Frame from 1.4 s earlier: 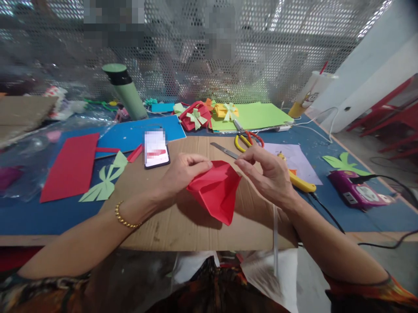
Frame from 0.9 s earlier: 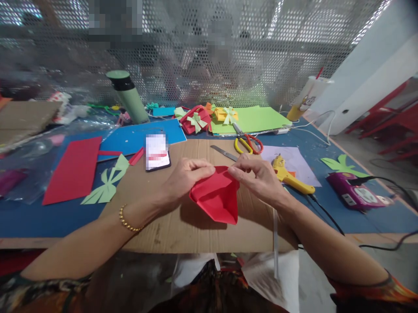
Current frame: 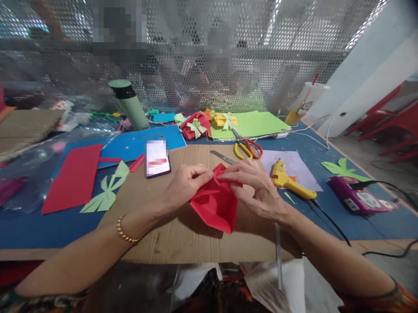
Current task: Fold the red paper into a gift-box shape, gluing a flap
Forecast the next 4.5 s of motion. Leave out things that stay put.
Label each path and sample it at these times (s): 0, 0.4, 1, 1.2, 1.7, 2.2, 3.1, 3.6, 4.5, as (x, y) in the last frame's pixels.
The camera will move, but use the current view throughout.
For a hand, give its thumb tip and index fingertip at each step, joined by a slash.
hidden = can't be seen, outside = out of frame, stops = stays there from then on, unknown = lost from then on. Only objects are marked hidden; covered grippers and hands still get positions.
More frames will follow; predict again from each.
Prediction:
folded red paper box: (215, 201) (219, 208) (220, 212) (220, 213) (219, 215) (217, 216) (214, 222) (213, 226) (219, 212)
left hand: (217, 174)/(215, 187) (222, 181)/(216, 197) (223, 184)/(219, 200) (223, 184)/(214, 202) (223, 185)/(215, 203) (227, 185)/(210, 202) (223, 191)/(214, 206) (224, 193)/(206, 207) (223, 183)/(225, 197)
right hand: (230, 183)/(216, 181) (231, 178)/(226, 171) (229, 178)/(224, 180) (228, 181)/(222, 182) (227, 182)/(224, 187) (231, 185)/(224, 192) (228, 188)/(226, 193) (229, 192)/(227, 199) (233, 186)/(230, 189)

